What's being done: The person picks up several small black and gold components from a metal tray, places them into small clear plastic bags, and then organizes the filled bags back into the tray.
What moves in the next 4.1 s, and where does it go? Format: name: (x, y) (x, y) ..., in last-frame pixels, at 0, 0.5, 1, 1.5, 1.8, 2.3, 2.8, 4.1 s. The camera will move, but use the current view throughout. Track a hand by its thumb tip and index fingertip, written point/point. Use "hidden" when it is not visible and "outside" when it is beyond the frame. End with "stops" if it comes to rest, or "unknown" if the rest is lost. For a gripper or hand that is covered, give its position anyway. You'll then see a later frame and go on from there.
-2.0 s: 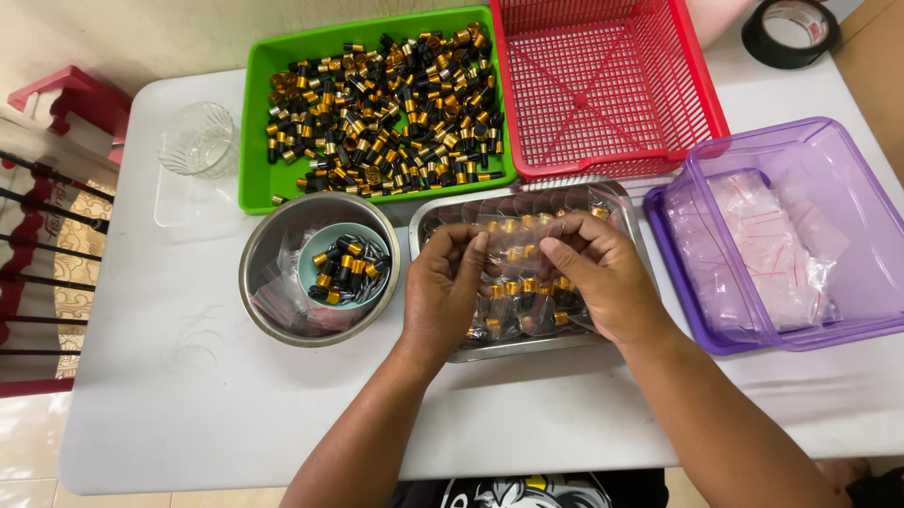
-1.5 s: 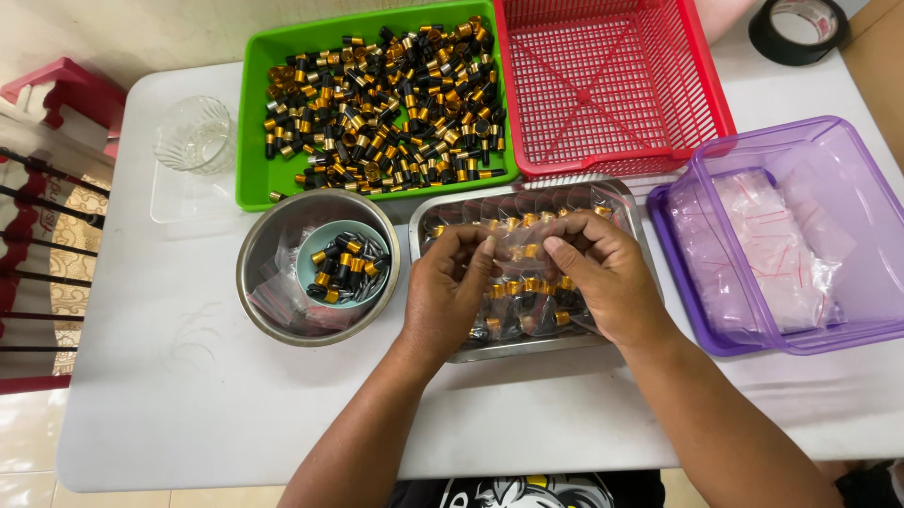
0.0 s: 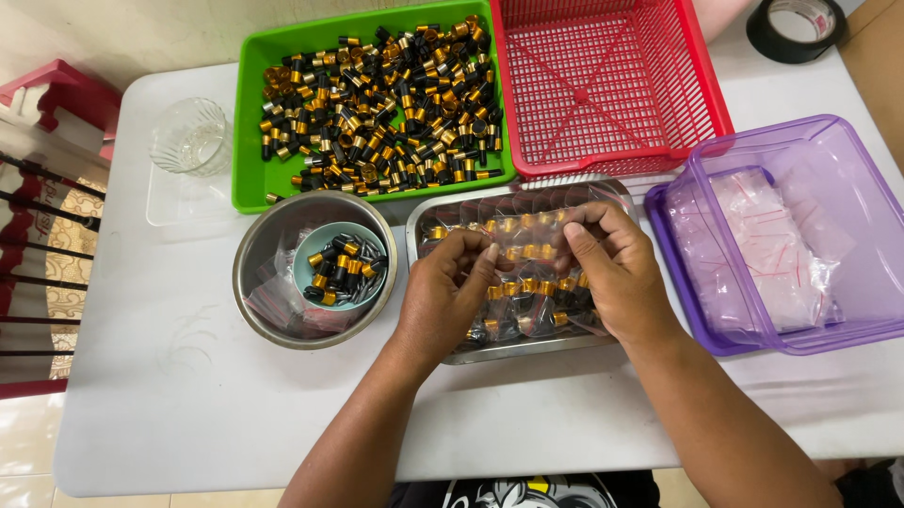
small clear zip bag: (530, 246) (521, 256) (529, 281) (517, 271) (516, 263) (517, 257) (517, 276) hidden
left hand: (494, 248)/(500, 252) (507, 257)/(485, 218) (550, 309)/(542, 261) (526, 290)/(510, 255) (529, 294)/(502, 235) (502, 267)/(493, 260) (534, 291)/(523, 236) (505, 278)/(498, 261)
right hand: (571, 226)/(562, 223) (555, 241)/(553, 268) (534, 263)/(558, 306) (515, 290)/(544, 249) (532, 268)/(531, 260) (550, 241)/(543, 251) (513, 273)/(511, 282) (465, 279)/(459, 269)

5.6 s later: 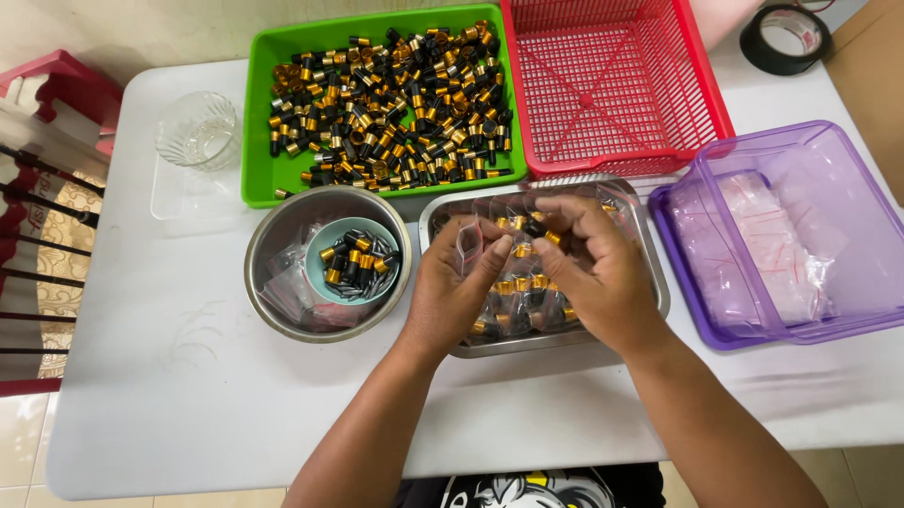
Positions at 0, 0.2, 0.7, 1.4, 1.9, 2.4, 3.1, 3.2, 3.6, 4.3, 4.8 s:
small clear zip bag: (473, 248) (478, 250) (496, 267) stops
black and gold dropper cap: (540, 230) (531, 244) (534, 258) (534, 265) stops
left hand: (511, 239)/(504, 232) (517, 245)/(512, 225) (527, 256)/(526, 245) (524, 261)/(527, 251) (528, 261)/(532, 257) (526, 261)/(528, 255) stops
right hand: (543, 245)/(538, 205) (524, 254)/(527, 229) (533, 273)/(533, 250) (534, 280)/(532, 255) (539, 276)/(532, 269) (536, 281)/(533, 258) stops

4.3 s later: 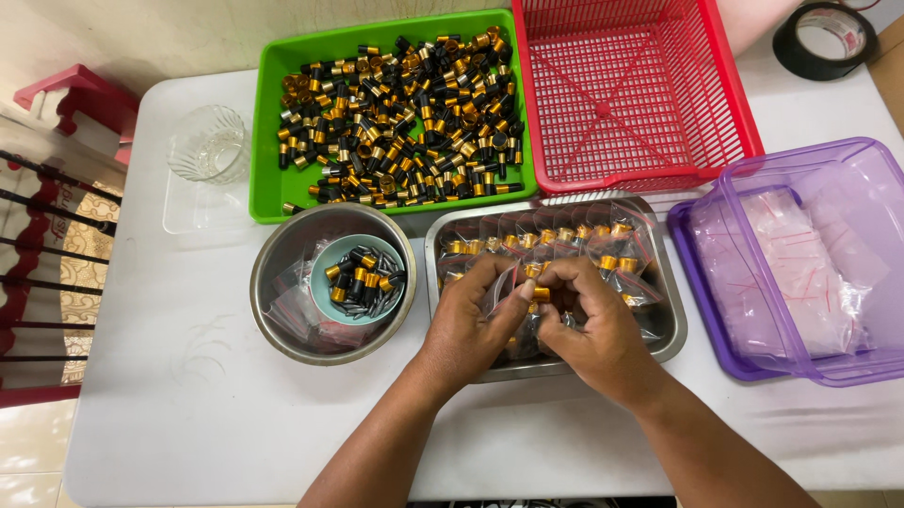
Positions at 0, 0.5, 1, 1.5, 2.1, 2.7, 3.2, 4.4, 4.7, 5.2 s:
small clear zip bag: (503, 291) (504, 291) (511, 295) (509, 295) (510, 295) (512, 292) stops
black and gold dropper cap: (540, 294) (541, 294) (543, 292) (543, 291) hidden hidden (561, 266) (544, 279) (537, 284) (539, 291)
left hand: (529, 284)/(529, 282) (528, 286)/(530, 282) (533, 293)/(538, 284) (531, 291)/(536, 284) (534, 289)/(537, 285) (534, 287)/(531, 283) (558, 317)/(522, 262) (548, 314)/(527, 266) (547, 315)/(531, 276) (519, 288)/(541, 292)
right hand: (545, 307)/(542, 282) (539, 305)/(539, 283) (543, 301)/(535, 294) (545, 304)/(542, 286) (546, 302)/(540, 296) (552, 294)/(540, 287) (578, 270)/(569, 253) (553, 290)/(560, 260) (545, 295)/(556, 276) (531, 321)/(521, 294)

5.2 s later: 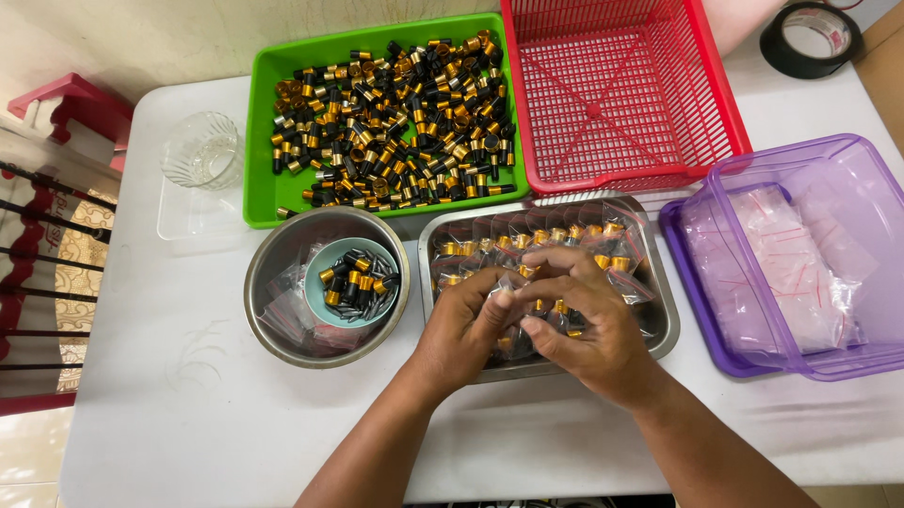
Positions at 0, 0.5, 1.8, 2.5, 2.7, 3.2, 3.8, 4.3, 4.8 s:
small clear zip bag: (511, 294) (529, 283) (526, 299) (528, 305) (529, 308) (529, 307) (525, 304) stops
black and gold dropper cap: (531, 291) (533, 297) hidden hidden hidden hidden (533, 317) (536, 315) hidden
left hand: (512, 289)/(533, 293) (537, 311)/(535, 292) (522, 286)/(520, 278) (531, 290)/(526, 288) (531, 294)/(526, 292) (530, 295)/(528, 293) (507, 279)/(507, 280) (507, 279)/(505, 279) (536, 298)/(527, 289)
right hand: (522, 321)/(513, 294) (545, 277)/(542, 285) (530, 292)/(525, 289) (531, 294)/(528, 288) (530, 302)/(526, 295) (534, 296)/(530, 291) (533, 304)/(534, 300) (536, 298)/(536, 296) (534, 300)/(525, 301)

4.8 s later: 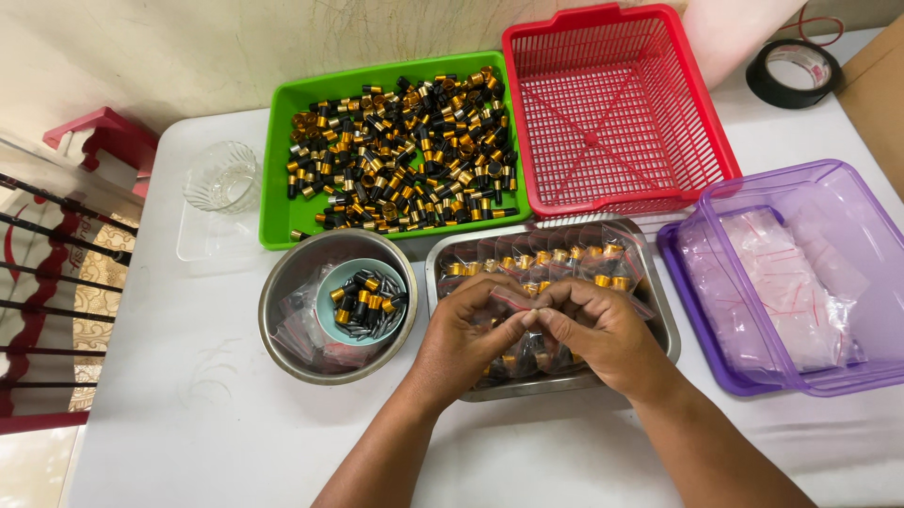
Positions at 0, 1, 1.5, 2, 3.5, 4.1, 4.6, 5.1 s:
small clear zip bag: (525, 316) (521, 329) (529, 333) (531, 325) (529, 297) (537, 292) (533, 285) (503, 364)
black and gold dropper cap: hidden hidden hidden (528, 327) (519, 300) (531, 297) (534, 297) (514, 369)
left hand: (539, 314)/(531, 306) (532, 324)/(527, 320) (518, 316)/(510, 316) (514, 309)/(508, 312) (530, 318)/(516, 273) (529, 314)/(521, 278) (520, 308)/(508, 274) (479, 276)/(471, 253)
right hand: (538, 316)/(529, 318) (541, 325)/(532, 328) (552, 326)/(547, 332) (556, 324)/(551, 326) (533, 309)/(521, 296) (549, 294)/(534, 290) (526, 318)/(519, 294) (519, 367)/(509, 360)

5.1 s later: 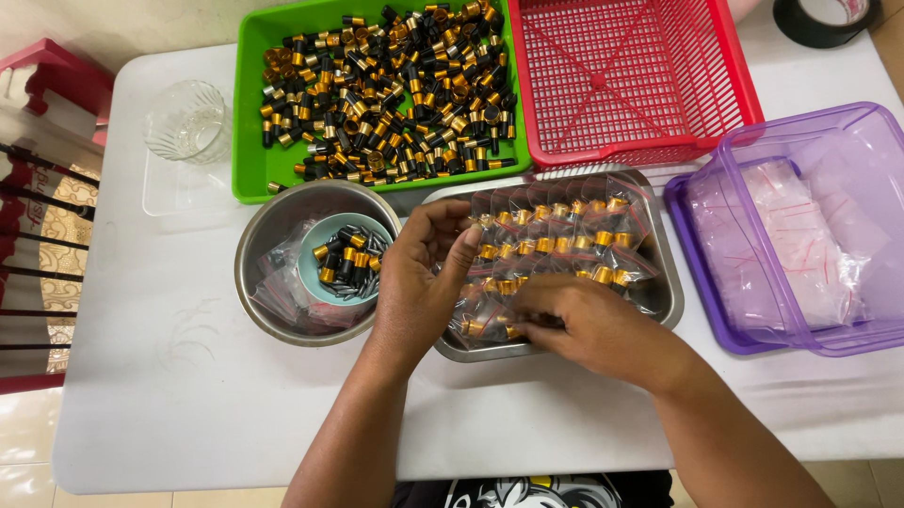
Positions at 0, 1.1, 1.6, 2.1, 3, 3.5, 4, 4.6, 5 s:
small clear zip bag: hidden hidden hidden hidden hidden hidden (283, 273) (272, 273) (318, 239)
left hand: (472, 231)/(464, 206) (499, 250)/(492, 223) (518, 264)/(517, 235) (520, 264)/(519, 249) (529, 267)/(527, 257) (296, 237)/(291, 231) (266, 295)/(255, 303) (248, 294)/(242, 311) (309, 243)/(315, 252)
right hand: (514, 328)/(504, 321) (500, 335)/(518, 336) (497, 334)/(513, 339) (432, 460)/(471, 449) (441, 464)/(474, 452) (444, 445)/(480, 439) stops

